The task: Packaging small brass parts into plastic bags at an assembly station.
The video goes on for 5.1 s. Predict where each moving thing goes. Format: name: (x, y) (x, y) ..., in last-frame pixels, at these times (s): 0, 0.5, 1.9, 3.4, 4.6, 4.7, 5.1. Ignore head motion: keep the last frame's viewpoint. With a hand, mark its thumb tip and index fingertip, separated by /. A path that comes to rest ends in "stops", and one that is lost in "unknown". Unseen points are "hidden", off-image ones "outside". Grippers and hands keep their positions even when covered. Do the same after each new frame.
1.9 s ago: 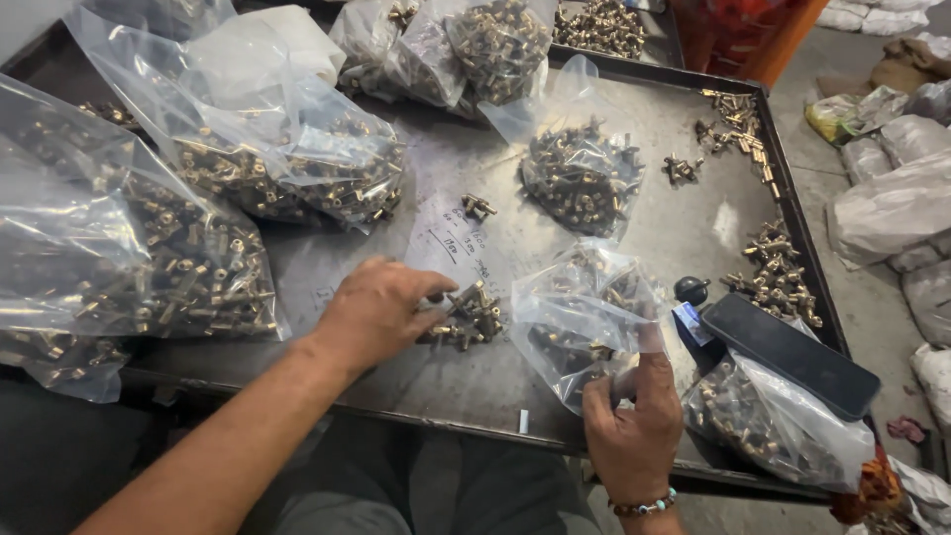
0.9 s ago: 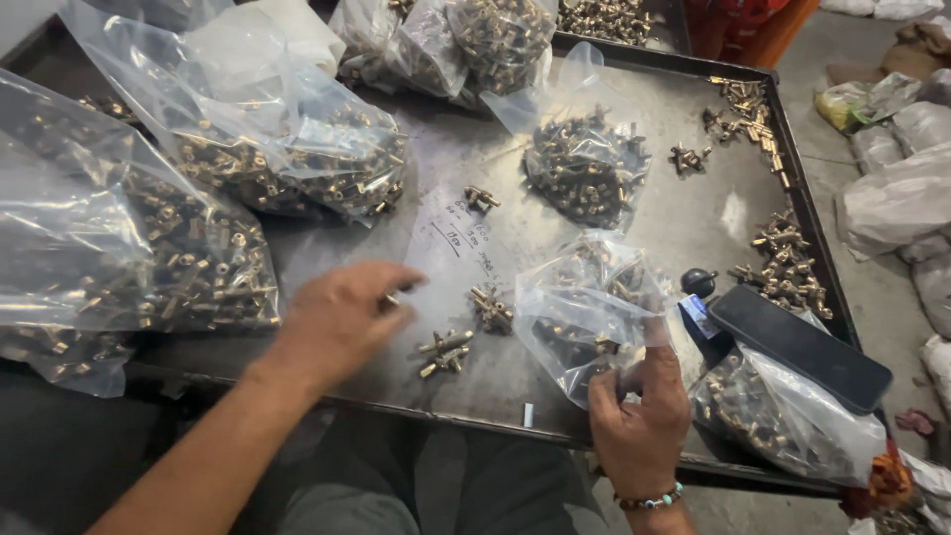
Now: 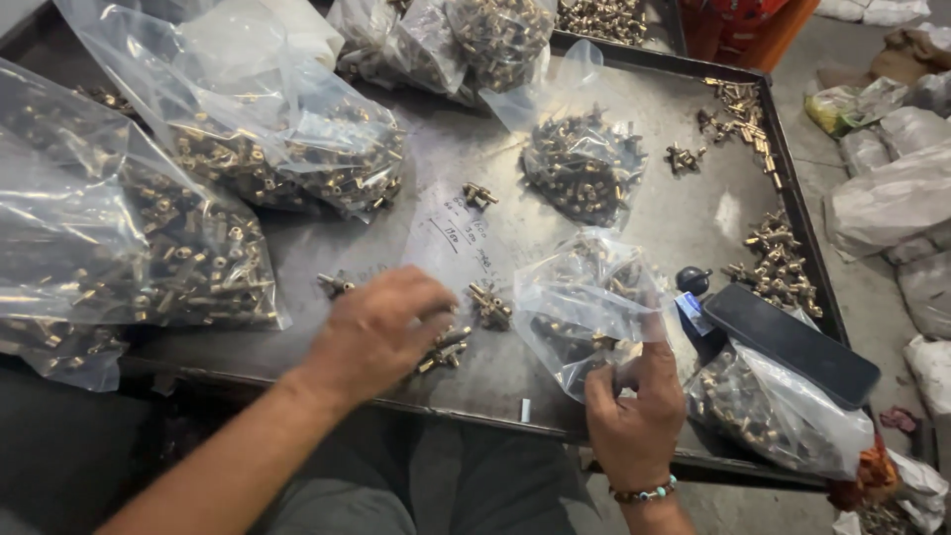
small clear bag of brass parts: (588, 312) (600, 301) (592, 306) (600, 302) (607, 276) (604, 258) (492, 258)
handful of brass parts: (467, 327) (502, 311) hidden hidden hidden hidden hidden
few brass parts: (337, 285) (337, 285) (337, 285) (410, 294) (543, 206) (525, 184) hidden
left hand: (450, 324)/(447, 305) (498, 345)/(504, 323) (408, 208)/(405, 194) (427, 321)/(424, 270) (563, 221)/(542, 217) (559, 182)/(535, 186) (378, 154)/(387, 185)
right hand: (606, 368)/(655, 304) (654, 339)/(706, 245) (613, 362)/(661, 300) (614, 351)/(666, 294) (648, 281)/(700, 191) (649, 246)/(712, 139) (705, 152)/(752, 120)

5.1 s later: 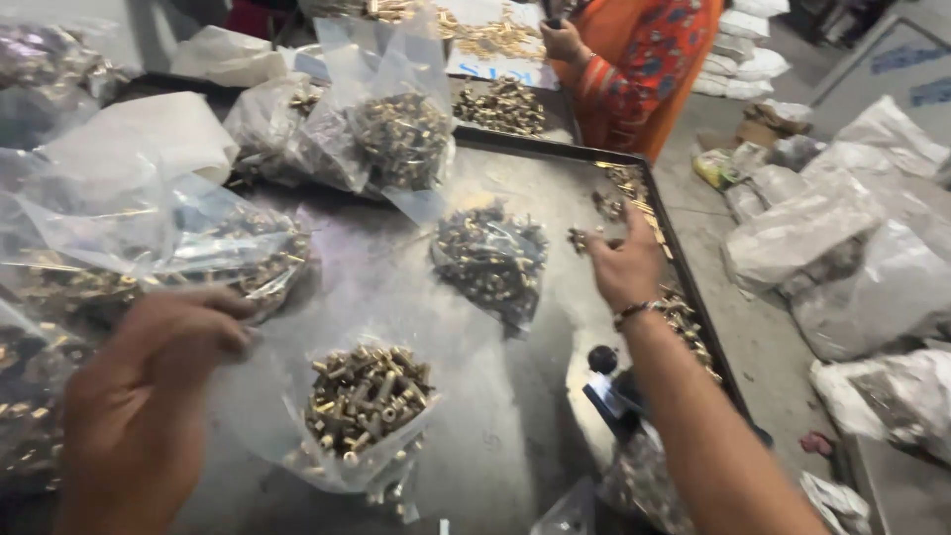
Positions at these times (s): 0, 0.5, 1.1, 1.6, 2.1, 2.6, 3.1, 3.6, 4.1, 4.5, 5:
bunch of brass valve stems: (585, 239) (583, 255) (447, 452) outside outside outside outside outside outside outside outside
left hand: (210, 326)/(235, 345) (264, 463)/(251, 425) (388, 474)/(375, 423) outside outside outside outside outside outside outside outside
right hand: (590, 235)/(625, 203) (575, 260)/(593, 255) (467, 418)/(439, 446) outside outside outside outside outside outside outside outside/(318, 456)

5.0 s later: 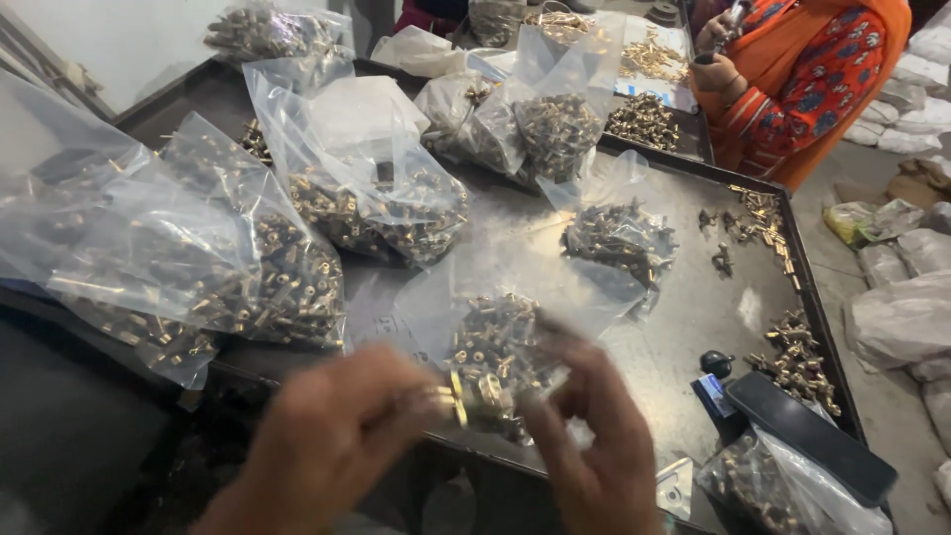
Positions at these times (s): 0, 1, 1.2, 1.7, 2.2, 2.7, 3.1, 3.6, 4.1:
small clear bag of brass parts: (501, 342) (511, 347) (510, 334) (523, 366) (518, 352) (518, 397) (492, 391) (514, 365) (507, 358)
left hand: (448, 431)/(433, 413) (526, 213)/(507, 206) (458, 215)/(441, 230) (503, 378)/(516, 332) (456, 328)/(418, 298) (465, 358)/(483, 314) (427, 331)/(431, 330) (448, 293)/(452, 300) (439, 277)/(438, 287)
right hand: (522, 400)/(539, 343) (587, 387)/(579, 381) (702, 333)/(684, 317) (636, 398)/(608, 369) (676, 371)/(669, 353) (672, 405)/(700, 350) (648, 391)/(629, 380) (663, 383)/(640, 392) (762, 334)/(732, 327)

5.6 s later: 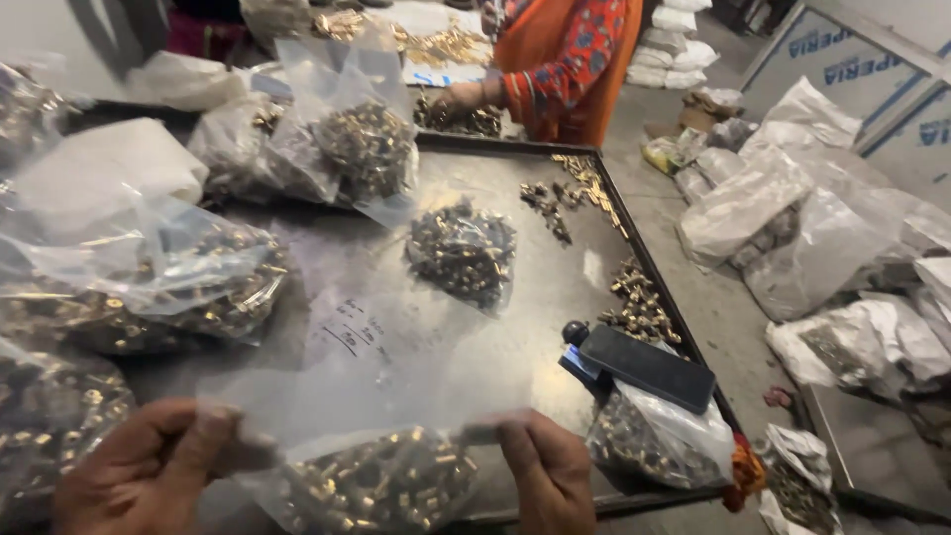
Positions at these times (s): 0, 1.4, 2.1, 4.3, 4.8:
small clear bag of brass parts: (379, 468) (348, 498) (362, 472) hidden hidden
large clear bag of brass parts: (52, 416) (52, 416) (26, 416) (155, 444) (155, 444)
left hand: (215, 417)/(228, 413) (231, 458)/(228, 440) outside outside outside
right hand: (507, 425)/(479, 427) (406, 505)/(398, 432) (426, 432)/(436, 428) unknown

